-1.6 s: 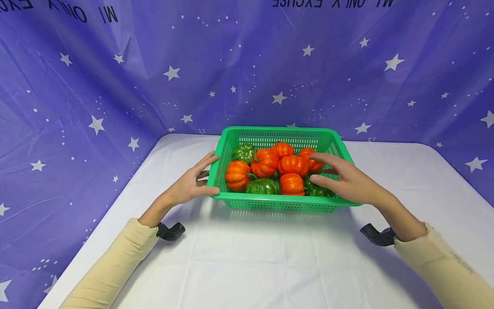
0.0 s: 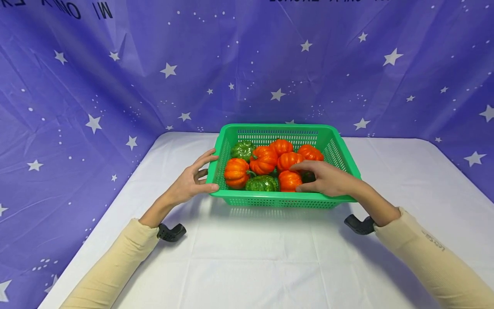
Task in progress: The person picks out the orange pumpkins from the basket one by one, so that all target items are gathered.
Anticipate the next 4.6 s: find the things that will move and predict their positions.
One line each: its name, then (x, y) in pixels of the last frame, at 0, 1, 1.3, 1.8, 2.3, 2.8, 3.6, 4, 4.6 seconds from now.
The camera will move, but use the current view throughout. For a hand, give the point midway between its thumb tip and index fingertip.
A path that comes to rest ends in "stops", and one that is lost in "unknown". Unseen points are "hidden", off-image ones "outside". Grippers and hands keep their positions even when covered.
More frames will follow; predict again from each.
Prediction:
orange pumpkin: (290, 181) (290, 181) (290, 181) (290, 182) (289, 181) (290, 179) (292, 176) (296, 171) (312, 166)
right hand: (291, 181) (290, 180) (289, 180) (287, 182) (285, 182) (286, 177) (288, 173) (291, 162) (306, 158)

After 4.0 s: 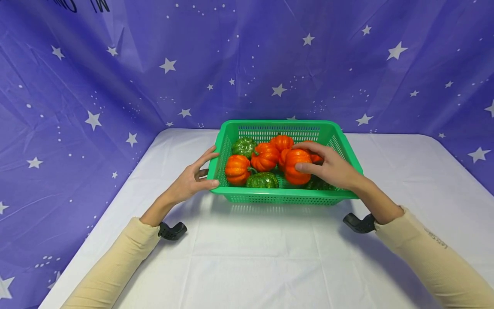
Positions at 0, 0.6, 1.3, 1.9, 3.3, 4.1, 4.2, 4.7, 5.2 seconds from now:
orange pumpkin: (298, 167) (314, 163) (317, 161) (327, 159) (369, 153) (377, 160) (376, 162) (372, 167) (371, 168)
right hand: (293, 159) (307, 154) (313, 157) (324, 155) (369, 148) (377, 154) (376, 156) (370, 162) (369, 162)

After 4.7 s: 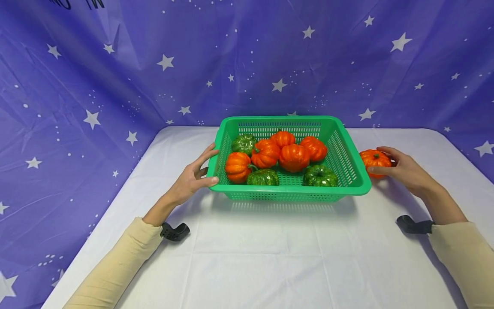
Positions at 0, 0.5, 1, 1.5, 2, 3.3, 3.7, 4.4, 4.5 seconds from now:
right hand: (372, 157) (372, 158) (372, 159) (376, 156) (379, 150) (315, 152) (299, 153) (292, 152) (292, 152)

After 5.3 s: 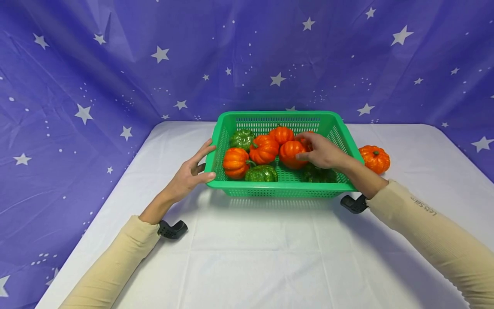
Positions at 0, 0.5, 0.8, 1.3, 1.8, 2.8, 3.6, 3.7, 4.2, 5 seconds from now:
orange pumpkin: (293, 154) (293, 155) (293, 156) (294, 153) (297, 150) (308, 153) (322, 151) (324, 152) (332, 151) (336, 153)
right hand: (294, 148) (294, 151) (294, 151) (295, 149) (296, 147) (305, 147) (318, 148) (319, 149) (327, 146) (336, 152)

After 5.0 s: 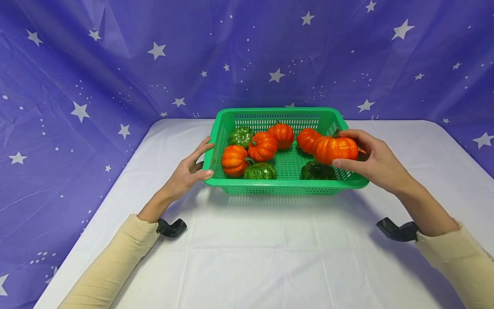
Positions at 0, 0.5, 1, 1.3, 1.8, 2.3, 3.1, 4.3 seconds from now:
orange pumpkin: (336, 150) (340, 149) (353, 146) (359, 145) (373, 144) (385, 140) (408, 143) (416, 160)
right hand: (335, 149) (338, 148) (350, 144) (357, 144) (370, 140) (384, 140) (408, 142) (418, 154)

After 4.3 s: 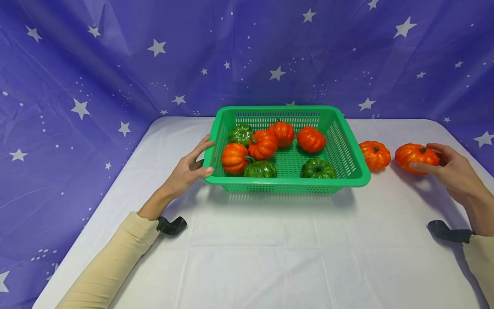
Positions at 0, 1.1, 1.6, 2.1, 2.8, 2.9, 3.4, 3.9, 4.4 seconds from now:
orange pumpkin: (417, 159) (409, 158) stops
right hand: (419, 153) (411, 155) (410, 156) (412, 153) (417, 146) (406, 146) (366, 141) (330, 134) (303, 128)

